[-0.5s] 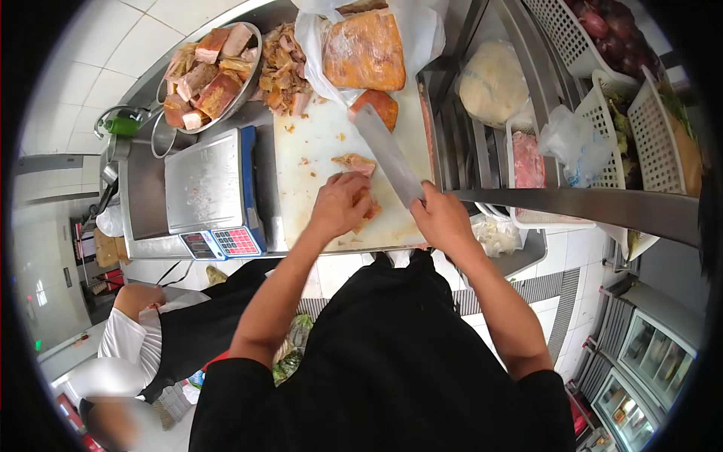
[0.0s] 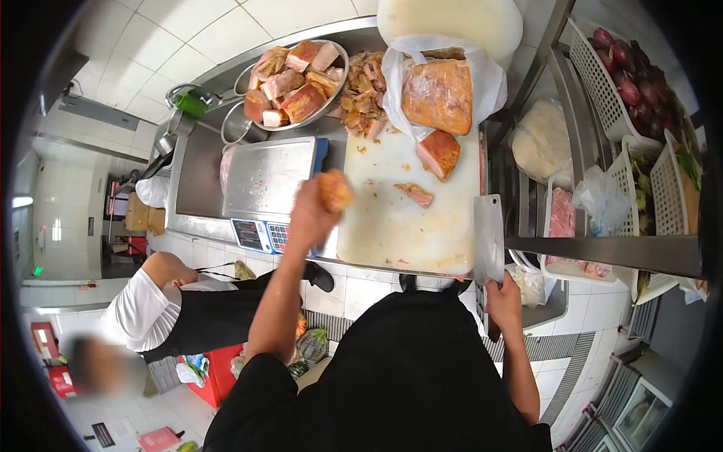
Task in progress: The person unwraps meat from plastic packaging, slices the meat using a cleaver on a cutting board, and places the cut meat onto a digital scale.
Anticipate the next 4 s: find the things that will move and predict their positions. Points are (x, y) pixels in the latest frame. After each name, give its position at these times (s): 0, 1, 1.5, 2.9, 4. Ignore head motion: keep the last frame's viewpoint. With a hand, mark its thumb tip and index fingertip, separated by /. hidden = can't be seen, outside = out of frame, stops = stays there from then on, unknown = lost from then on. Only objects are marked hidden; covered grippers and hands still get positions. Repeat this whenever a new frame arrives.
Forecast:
steel cleaver: (488, 243) (481, 252) (483, 253) (489, 251) (465, 221)
block of cured pork: (333, 190) (283, 188) (290, 179) (323, 64) (323, 64)
thin meat trimming: (415, 194) (396, 188) hidden hidden hidden
wedge of cured pork: (438, 153) (438, 153) (438, 153) (443, 152) (264, 191)
left hand: (338, 208)/(328, 178) (389, 189)/(389, 190) (295, 187)/(274, 156) (448, 170)/(433, 127) (198, 159)/(187, 147)
right hand: (489, 276)/(490, 274) (483, 285)/(483, 282) (484, 286)/(484, 284) (487, 286)/(489, 284) (483, 254)/(491, 249)

